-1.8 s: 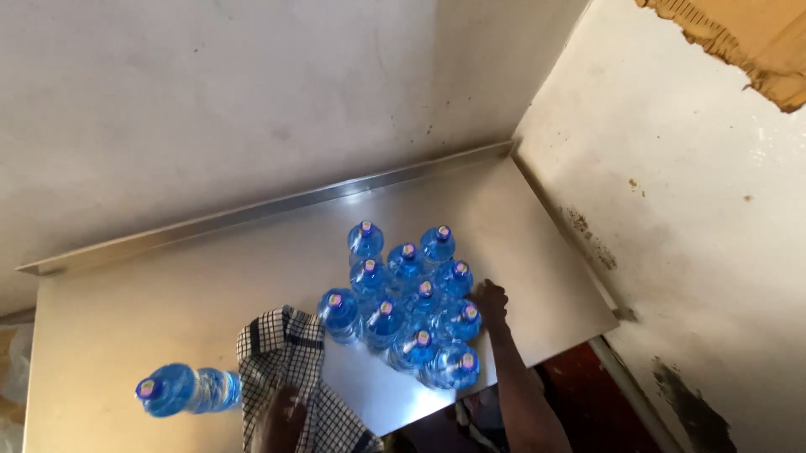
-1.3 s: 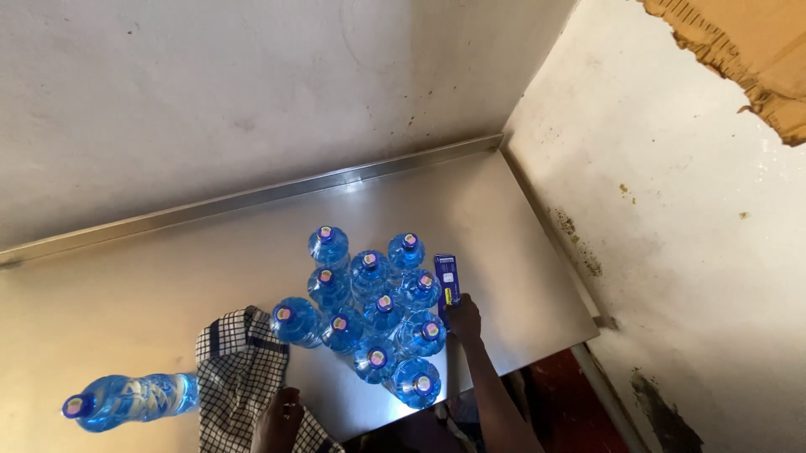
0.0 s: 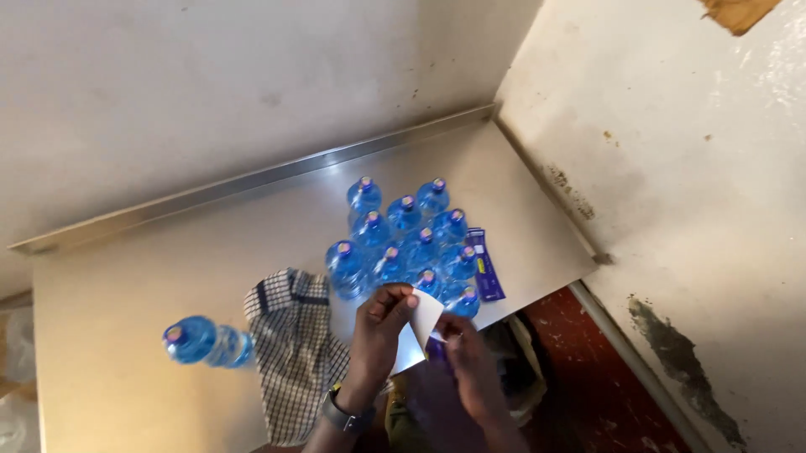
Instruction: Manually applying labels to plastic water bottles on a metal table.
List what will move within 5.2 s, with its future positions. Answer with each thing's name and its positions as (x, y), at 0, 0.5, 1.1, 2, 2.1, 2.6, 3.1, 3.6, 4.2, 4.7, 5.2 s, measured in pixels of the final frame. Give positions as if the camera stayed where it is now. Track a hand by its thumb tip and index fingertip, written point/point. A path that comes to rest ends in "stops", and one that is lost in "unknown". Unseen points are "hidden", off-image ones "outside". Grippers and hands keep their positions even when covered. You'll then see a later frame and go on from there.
blue plastic water bottle: (208, 342) (208, 342) (208, 342) (208, 342) (208, 342) (208, 342) (208, 342) (215, 320) (210, 350) stops
purple bottle label: (426, 321) (370, 375) (337, 304) (260, 222) (268, 225) (331, 220) (441, 247) (245, 346) (232, 386) (234, 393) (236, 393)
white backing paper strip: hidden hidden hidden hidden hidden (248, 204) (253, 255) stops
left hand: (412, 298)/(414, 296) (355, 376)/(359, 372) (299, 320)/(303, 319) (211, 209)/(210, 210) (215, 215)/(221, 207) (189, 193)/(198, 203) (183, 308)/(171, 280) (247, 321)/(235, 332) (191, 383)/(202, 390) (198, 378)/(199, 392) (203, 380)/(202, 389)
right hand: (454, 339)/(436, 323) (380, 355)/(372, 361) (320, 318)/(322, 302) (245, 225)/(246, 220) (249, 232)/(249, 231) (339, 237)/(348, 235) (378, 306)/(385, 283) (222, 328)/(241, 301) (232, 364)/(238, 370) (243, 364)/(248, 373) (244, 365)/(246, 371)

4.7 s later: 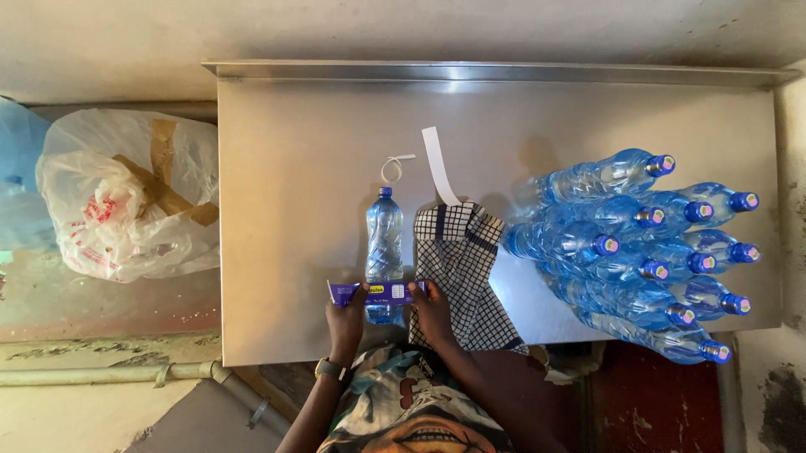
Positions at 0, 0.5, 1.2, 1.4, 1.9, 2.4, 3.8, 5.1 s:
blue plastic water bottle: (384, 257) (382, 257) (365, 254) (364, 256) (366, 235) (423, 196) (495, 84) (495, 84)
purple bottle label: (379, 292) (378, 291) (366, 285) (367, 284) (373, 277) (402, 254) (473, 107) (473, 107)
purple bottle label: hidden hidden hidden hidden hidden hidden (650, 264) (489, 280)
left hand: (371, 281)/(368, 293) (370, 280)/(366, 288) (349, 282)/(357, 288) (350, 279)/(359, 286) (341, 269)/(339, 265) (427, 272)/(381, 223) (449, 120)/(416, 96) (503, 251)/(507, 250)
right hand: (408, 281)/(405, 287) (405, 280)/(402, 283) (371, 274)/(378, 266) (387, 290)/(380, 268) (375, 200)/(346, 215) (446, 194)/(406, 182) (659, 295)/(650, 300) (526, 246)/(514, 246)

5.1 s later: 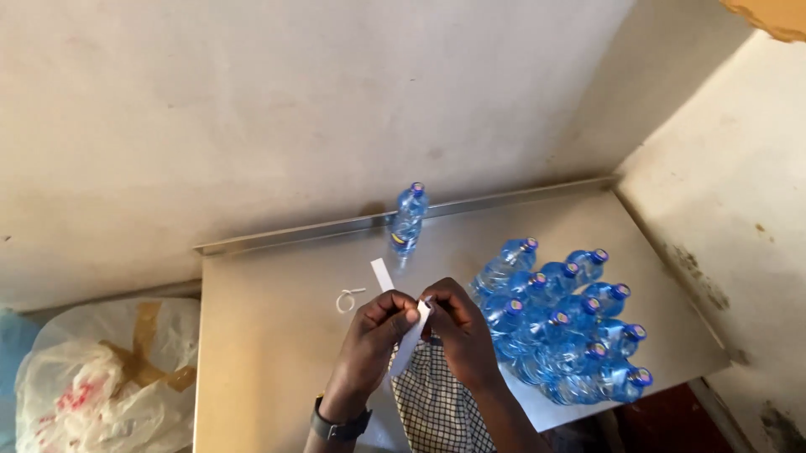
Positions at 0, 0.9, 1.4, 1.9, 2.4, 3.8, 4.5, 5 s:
blue plastic water bottle: (499, 317) (499, 317) (499, 317) (499, 317) (499, 317) (499, 317) (444, 316) (405, 349)
purple bottle label: (411, 337) (376, 313) (388, 329) (441, 306) (364, 294) (427, 333) (459, 416) (384, 373)
curved white backing paper strip: hidden hidden hidden (358, 308) (348, 322) stops
left hand: (414, 313)/(420, 313) (361, 288)/(365, 290) (371, 293)/(376, 315) (337, 301)/(333, 309) (411, 299)/(409, 295) (460, 390)/(458, 348) (454, 305)/(449, 297) (393, 375)/(377, 345)
right hand: (426, 303)/(420, 306) (396, 289)/(396, 296) (388, 303)/(388, 309) (491, 274)/(486, 274) (423, 295)/(412, 297) (457, 365)/(458, 360) (503, 416)/(494, 428) (420, 355)/(431, 362)

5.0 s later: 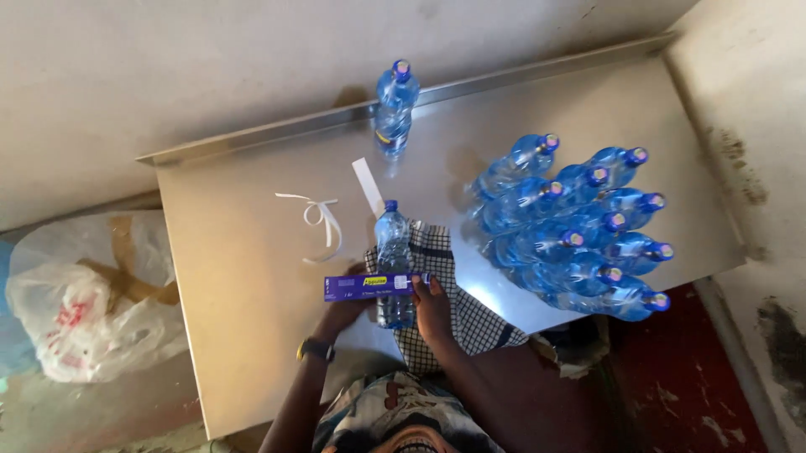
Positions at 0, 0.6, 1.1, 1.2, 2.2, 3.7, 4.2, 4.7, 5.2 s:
blue plastic water bottle: (394, 264) (393, 262) (393, 265) (389, 264) (377, 262) (433, 168) (436, 105) stops
purple bottle label: (374, 286) (384, 302) (389, 300) (384, 299) (368, 284) (411, 179) (421, 136) stops
thin curled white paper strip: (314, 213) (314, 213) (314, 213) (314, 213) (314, 213) (314, 213) (281, 178) (276, 188) (276, 188)
curved white backing paper strip: (332, 232) (332, 232) (332, 232) (332, 232) (332, 232) (332, 232) (285, 193) (289, 205) (289, 205)
left hand: (382, 291)/(366, 259) (377, 286)/(375, 298) (376, 282)/(377, 291) (370, 282)/(372, 289) (359, 277)/(355, 283) (251, 199)/(220, 183) (321, 211)/(299, 187) (304, 219)/(279, 190) (318, 232)/(289, 205)
right hand: (410, 269)/(424, 271) (423, 290)/(417, 301) (420, 286)/(414, 297) (414, 288)/(410, 293) (371, 235)/(368, 243) (432, 176)/(465, 163) (427, 108)/(461, 90) (525, 320)/(519, 334) (605, 263)/(603, 272)

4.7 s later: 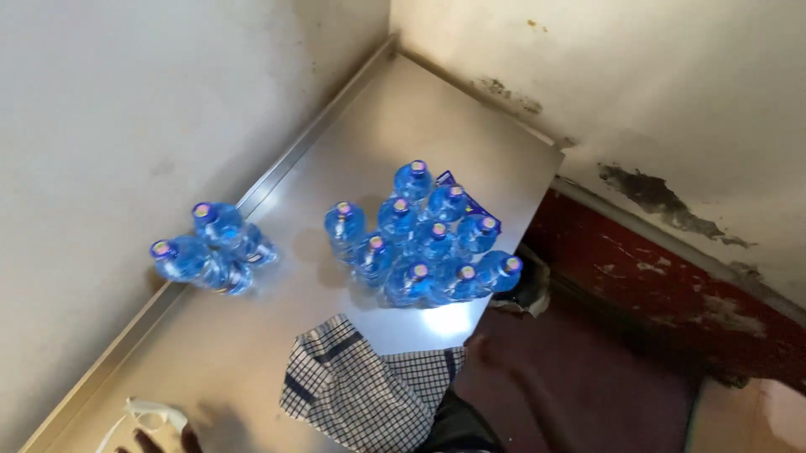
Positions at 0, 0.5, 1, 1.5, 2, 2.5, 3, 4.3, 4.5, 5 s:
blue plastic water bottle: (405, 282) (405, 282) (405, 282) (405, 282) (405, 282) (405, 282) (405, 282) (405, 282) (405, 282) (369, 323)
purple bottle label: hidden (461, 198) (492, 190) outside outside (278, 425) (319, 382) (300, 342) (415, 311) (396, 398)
curled white backing paper strip: hidden hidden hidden hidden hidden (258, 407) (247, 356) (116, 368) stops
left hand: (200, 406)/(151, 405) (219, 412)/(166, 418) (340, 320)/(329, 291) outside outside outside (252, 391)/(220, 394) (369, 373)/(345, 354) (402, 322)/(371, 294) (390, 326)/(370, 313)
right hand: (454, 319)/(458, 334) (480, 217)/(485, 222) (511, 251)/(507, 239) (397, 421)/(390, 424) outside (309, 419)/(311, 409) (326, 359)/(324, 354) (357, 344)/(364, 341) (462, 331)/(464, 320) (447, 351)/(442, 351)

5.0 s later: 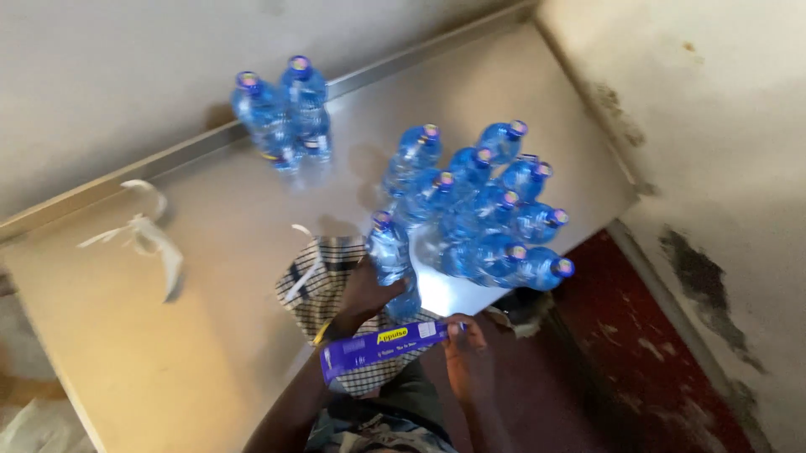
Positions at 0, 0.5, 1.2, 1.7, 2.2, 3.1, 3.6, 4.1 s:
blue plastic water bottle: (393, 267) (328, 291) (334, 290) (334, 290) (319, 297) (321, 283) (313, 251) (248, 204)
purple bottle label: (388, 344) (320, 328) (328, 330) (331, 331) (325, 333) (332, 321) (318, 317) hidden
left hand: (410, 279)/(394, 259) (340, 332)/(326, 305) (317, 313)/(313, 322) (319, 324)/(318, 334) (309, 330)/(317, 342) (303, 306)/(301, 311) (341, 325)/(295, 290) (274, 218)/(217, 192)
right hand: (454, 326)/(447, 324) (370, 309)/(366, 314) (373, 317)/(371, 333) (372, 318)/(368, 327) (346, 301)/(336, 308) (339, 239)/(302, 249) (315, 258)/(287, 243) (253, 245)/(266, 183)

